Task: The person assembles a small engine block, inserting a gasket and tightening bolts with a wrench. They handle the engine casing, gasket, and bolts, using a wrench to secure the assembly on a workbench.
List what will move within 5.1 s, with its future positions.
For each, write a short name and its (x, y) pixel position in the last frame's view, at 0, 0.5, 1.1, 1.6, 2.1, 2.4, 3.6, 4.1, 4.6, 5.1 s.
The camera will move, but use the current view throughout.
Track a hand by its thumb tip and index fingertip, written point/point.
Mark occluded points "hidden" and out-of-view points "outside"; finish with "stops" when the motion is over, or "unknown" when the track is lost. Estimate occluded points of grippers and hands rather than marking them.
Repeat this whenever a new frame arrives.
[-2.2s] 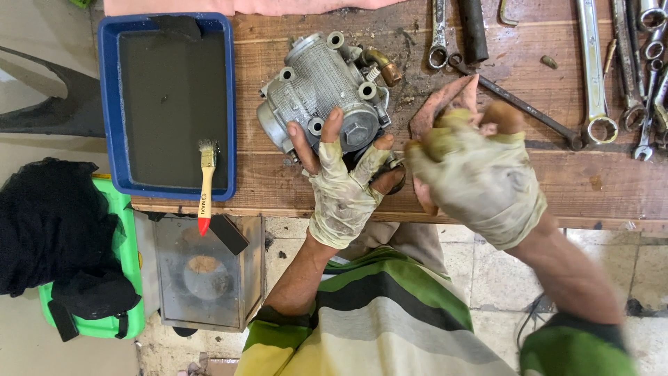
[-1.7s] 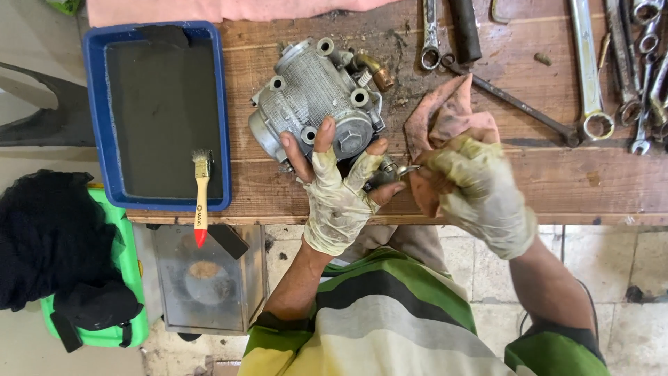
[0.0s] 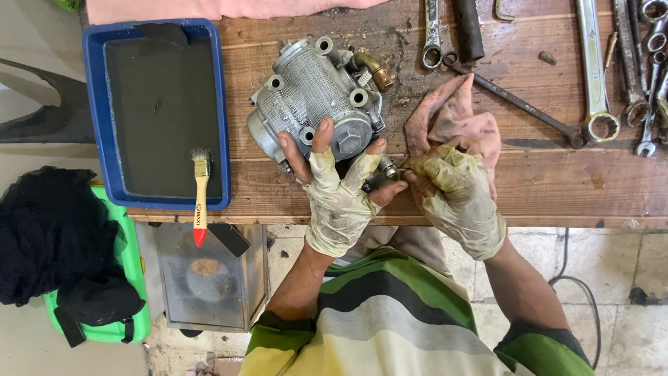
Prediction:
small silver combination wrench: (412, 169) (413, 172) (415, 176) (409, 170) (428, 159) (414, 175) (411, 179) (406, 177) (432, 158) (425, 142)
left hand: (404, 186)/(381, 143) (390, 166)/(382, 140) (405, 190)/(382, 145) (396, 183)/(384, 147) (399, 187)/(383, 145) (404, 190)/(383, 146) (403, 194)/(380, 146) (394, 185)/(378, 150) (397, 191)/(379, 147) (400, 192)/(382, 150)
right hand: (411, 169)/(410, 163) (447, 105)/(441, 128) (416, 176)/(413, 174) (419, 188)/(423, 172) (428, 160)/(433, 150) (417, 170)/(417, 188) (409, 184)/(413, 179) (407, 174)/(401, 174) (446, 122)/(445, 143) (444, 150)/(432, 136)

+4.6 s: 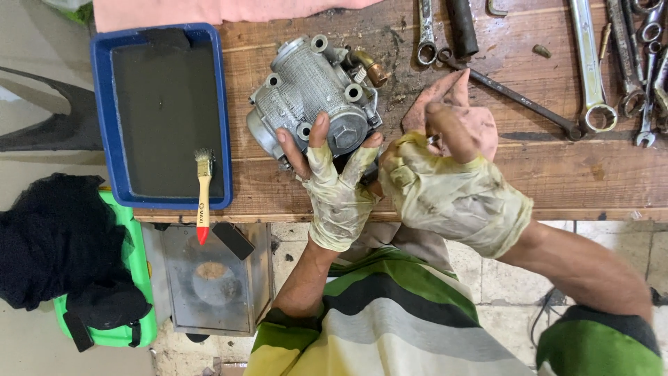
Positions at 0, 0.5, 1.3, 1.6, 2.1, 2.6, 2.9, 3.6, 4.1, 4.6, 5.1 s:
small silver combination wrench: (430, 141) (425, 131) (448, 124) (420, 138) (466, 119) (438, 150) (437, 152) (428, 151) (405, 191) (384, 227) (440, 159)
left hand: (398, 180)/(380, 136) (402, 181)/(382, 139) (400, 187)/(385, 141) (395, 181)/(382, 143) (392, 177)/(382, 144) (394, 181)/(382, 142) (397, 180)/(382, 144) (392, 178)/(382, 145) (389, 158)/(383, 139) (394, 192)/(381, 147) (401, 187)/(383, 148)
right hand: (444, 107)/(444, 129) (444, 140)/(432, 126) (396, 172)/(392, 179) (441, 142)/(424, 123) (462, 111)/(450, 138) (453, 139)/(474, 124) (449, 142)/(468, 132) (426, 145)/(449, 124) (339, 212)/(325, 207) (440, 193)/(414, 169) (458, 148)/(467, 143)

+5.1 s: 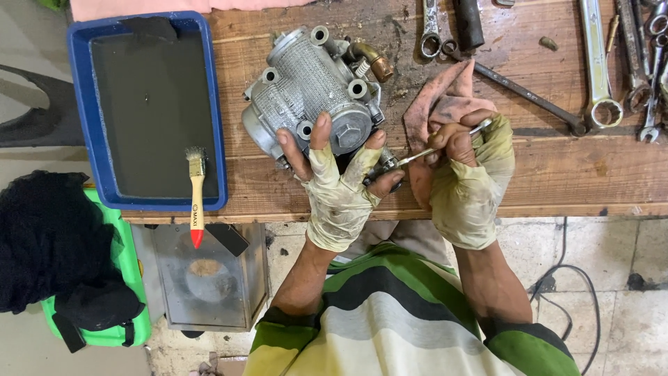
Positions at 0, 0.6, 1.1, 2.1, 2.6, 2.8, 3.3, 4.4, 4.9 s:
small silver combination wrench: (440, 145) (430, 141) (383, 214) (429, 150) (437, 146) (440, 145) (437, 137) (440, 177) (437, 137)
left hand: (399, 176)/(381, 135) (396, 175)/(379, 136) (390, 156)/(379, 137) (390, 175)/(378, 140) (376, 149)/(351, 140) (397, 169)/(374, 133) (396, 168)/(377, 130) stops
right hand: (459, 134)/(467, 128) (440, 129)/(454, 121) (412, 185)/(407, 200) (441, 137)/(457, 134) (363, 193)/(340, 185) (460, 135)/(477, 135) (459, 124)/(463, 125) (427, 177)/(418, 177) (458, 122)/(460, 122)

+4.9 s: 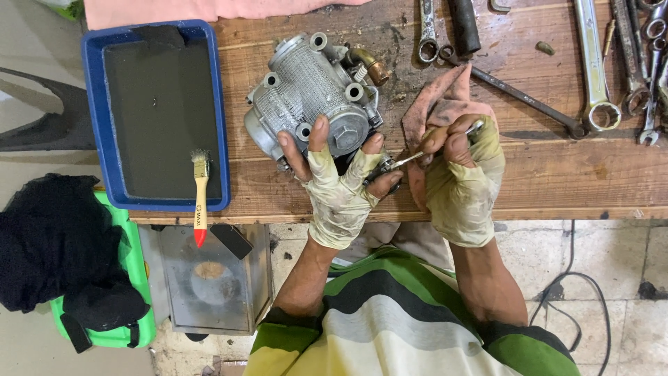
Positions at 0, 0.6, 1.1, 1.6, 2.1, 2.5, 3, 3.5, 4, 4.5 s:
small silver combination wrench: (434, 148) (430, 146) (357, 219) (438, 154) (439, 148) (429, 147) (325, 203) (448, 149) (437, 142) (430, 142)
left hand: (397, 177)/(377, 141) (393, 176)/(378, 141) (388, 158)/(359, 138) (398, 182)/(381, 142) (400, 178)/(380, 141) (394, 177)/(378, 142) (382, 142)/(363, 134) (399, 180)/(379, 140) stops
right hand: (455, 134)/(458, 133) (440, 139)/(447, 135) (361, 201)/(353, 207) (455, 144)/(455, 145) (458, 137)/(458, 135) (445, 133)/(447, 128) (358, 182)/(370, 172) (463, 145)/(462, 143) (453, 130)/(452, 130) (445, 129)/(447, 127)

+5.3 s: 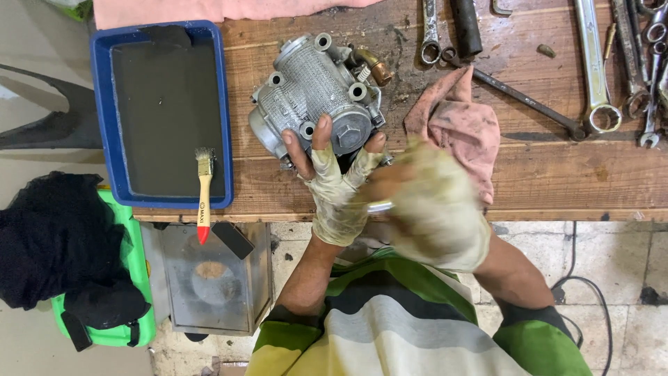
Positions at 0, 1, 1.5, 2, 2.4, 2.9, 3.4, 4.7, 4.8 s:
small silver combination wrench: (380, 205) (438, 144) (434, 145) (330, 211) (450, 138) (429, 150) stops
left hand: (390, 151)/(342, 131) (398, 174)/(381, 138) (398, 174)/(380, 138) (387, 145)/(362, 131) (400, 179)/(381, 138) (402, 176)/(381, 137) (400, 176)/(381, 139) (396, 172)/(380, 138) (397, 172)/(379, 138)
right hand: (375, 207)/(363, 192) (452, 138)/(446, 143) (443, 136)/(444, 136) (357, 198)/(341, 197) (465, 131)/(462, 134) (447, 142)/(446, 132) (449, 148)/(442, 145) (440, 137)/(438, 136) (437, 143)/(434, 142)

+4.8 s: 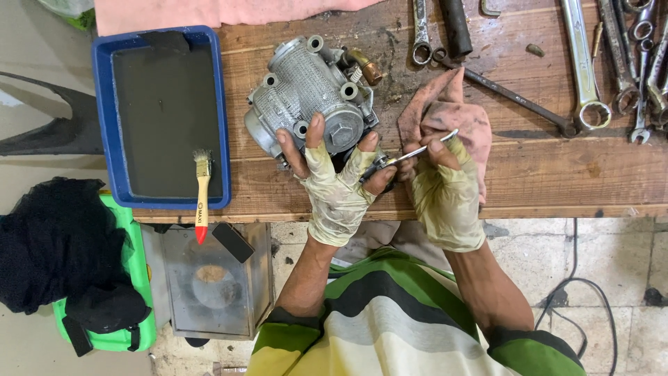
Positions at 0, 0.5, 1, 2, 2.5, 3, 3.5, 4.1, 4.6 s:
small silver combination wrench: (420, 150) (420, 152) (325, 193) (429, 149) (328, 200) (442, 143) (429, 150) (426, 155) (419, 155)
left hand: (391, 172)/(372, 138) (390, 171)/(374, 136) (384, 151)/(374, 129) (391, 175)/(374, 137) (391, 149)/(375, 137) (396, 179)/(374, 138) stops
right hand: (432, 144)/(428, 142) (427, 150)/(425, 149) (352, 194)/(335, 177) (424, 149)/(431, 144) (348, 214)/(338, 183) (444, 144)/(444, 137) (437, 144)/(438, 131) (438, 147)/(436, 134) (432, 148)/(424, 146)

